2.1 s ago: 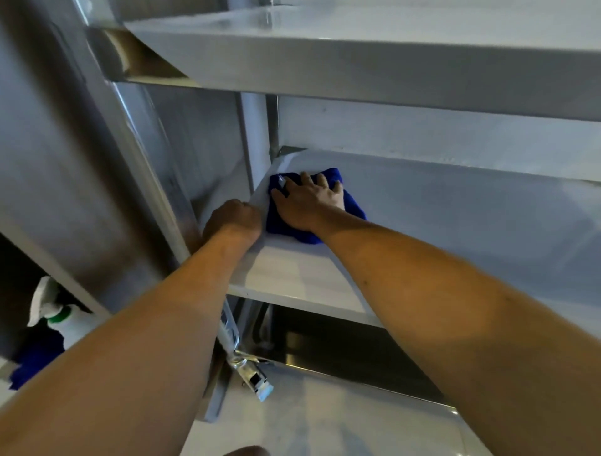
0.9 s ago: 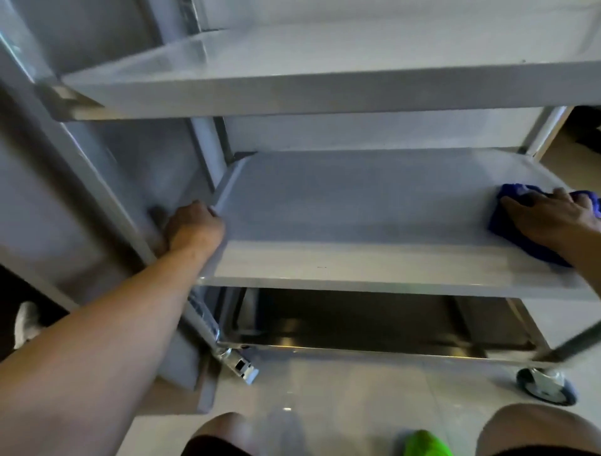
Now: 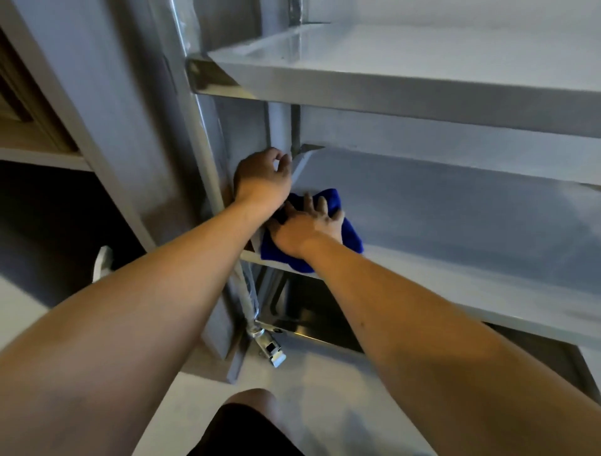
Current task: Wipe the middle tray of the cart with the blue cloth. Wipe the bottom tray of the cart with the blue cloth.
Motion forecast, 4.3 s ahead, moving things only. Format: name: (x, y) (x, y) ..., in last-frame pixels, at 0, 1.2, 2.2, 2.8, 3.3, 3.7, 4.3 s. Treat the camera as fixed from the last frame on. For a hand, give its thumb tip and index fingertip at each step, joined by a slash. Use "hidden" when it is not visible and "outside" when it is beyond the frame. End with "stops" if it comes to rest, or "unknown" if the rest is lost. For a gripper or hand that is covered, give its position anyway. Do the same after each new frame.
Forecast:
blue cleaning cloth with white tag: (311, 228) outside (314, 286) (322, 315) (321, 295) (322, 277) (342, 250)
left hand: (286, 152)/(282, 156) (558, 241)/(534, 230) (288, 218)/(286, 209) (296, 308)/(294, 305) (296, 284)/(293, 280) (302, 281)/(297, 277) (307, 286)/(300, 280)
right hand: (270, 215)/(282, 195) outside (281, 313)/(266, 286) (314, 318)/(319, 293) (297, 293)/(300, 269) (309, 271)/(311, 257) (331, 236)/(338, 232)

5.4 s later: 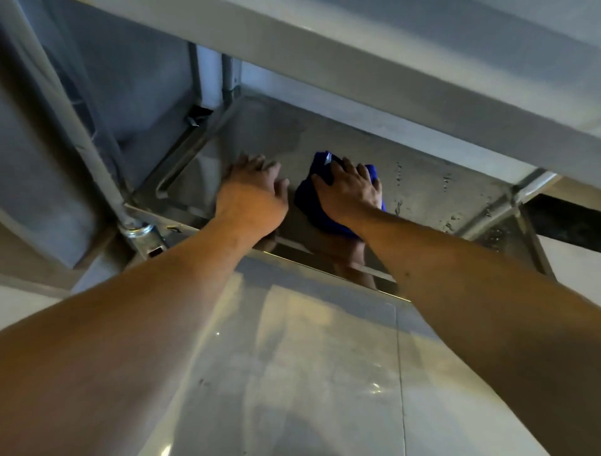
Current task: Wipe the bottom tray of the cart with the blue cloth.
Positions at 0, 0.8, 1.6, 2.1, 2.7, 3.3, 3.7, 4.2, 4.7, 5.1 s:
blue cleaning cloth with white tag: (333, 191) (351, 172) (382, 242) (397, 182) (404, 212) (436, 249) (443, 199) (446, 214) (461, 269) (494, 265)
left hand: (283, 179)/(277, 163) (305, 193)/(293, 179) (363, 201)/(356, 184) (375, 207)/(362, 190) (372, 209)/(360, 187) (395, 209)/(385, 179) (432, 242)/(430, 213) (431, 243)/(428, 212) (433, 238)/(422, 209) (436, 237)/(425, 210)
right hand: (317, 174)/(330, 164) (331, 155)/(344, 147) (351, 226)/(354, 194) (382, 162)/(392, 159) (384, 195)/(394, 187) (420, 231)/(428, 213) (432, 179)/(443, 175) (432, 194)/(442, 188) (447, 250)/(459, 235) (483, 237)/(500, 230)

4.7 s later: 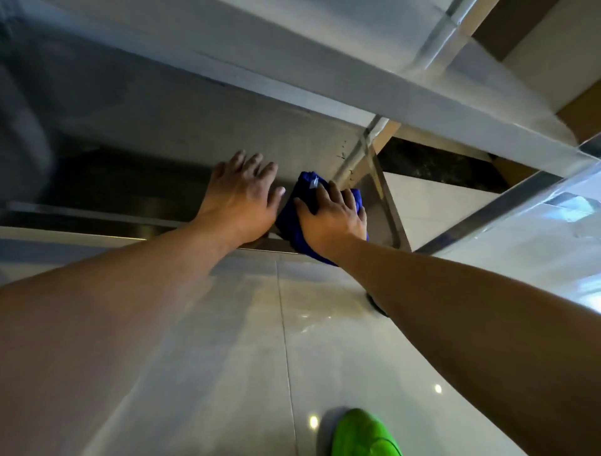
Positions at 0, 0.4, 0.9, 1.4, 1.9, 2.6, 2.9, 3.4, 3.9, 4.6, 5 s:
blue cleaning cloth with white tag: (317, 214) (348, 205) (339, 151) (277, 126) (75, 121) (174, 173) (308, 193) (317, 218) (109, 200) (2, 209) (47, 256)
left hand: (281, 188)/(272, 161) (283, 186)/(274, 161) (288, 178)/(278, 157) (251, 143)/(249, 133) outside (75, 90)/(68, 89) (216, 103)/(203, 103) (243, 144)/(229, 131) outside outside outside
right hand: (299, 198)/(314, 182) (334, 181)/(351, 173) (326, 130)/(339, 128) (256, 107)/(271, 103) (13, 114)/(31, 82) (123, 164)/(138, 135) (287, 181)/(296, 163) (288, 200)/(305, 184) (17, 198)/(71, 162) outside outside

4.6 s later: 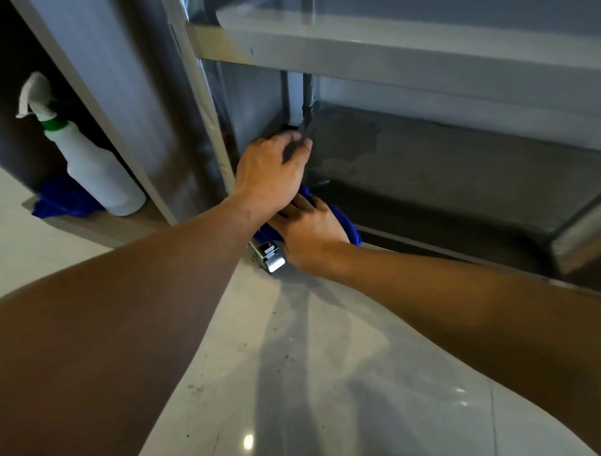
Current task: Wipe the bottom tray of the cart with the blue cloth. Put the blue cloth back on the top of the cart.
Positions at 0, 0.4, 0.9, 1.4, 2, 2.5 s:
blue cleaning cloth with white tag: (312, 221) (327, 257) (400, 261) hidden hidden hidden
left hand: (307, 138)/(302, 136) (314, 173)/(305, 166) (342, 145)/(309, 133) unknown
right hand: (278, 239)/(258, 205) (299, 280)/(275, 259) (344, 273)/(312, 222) unknown

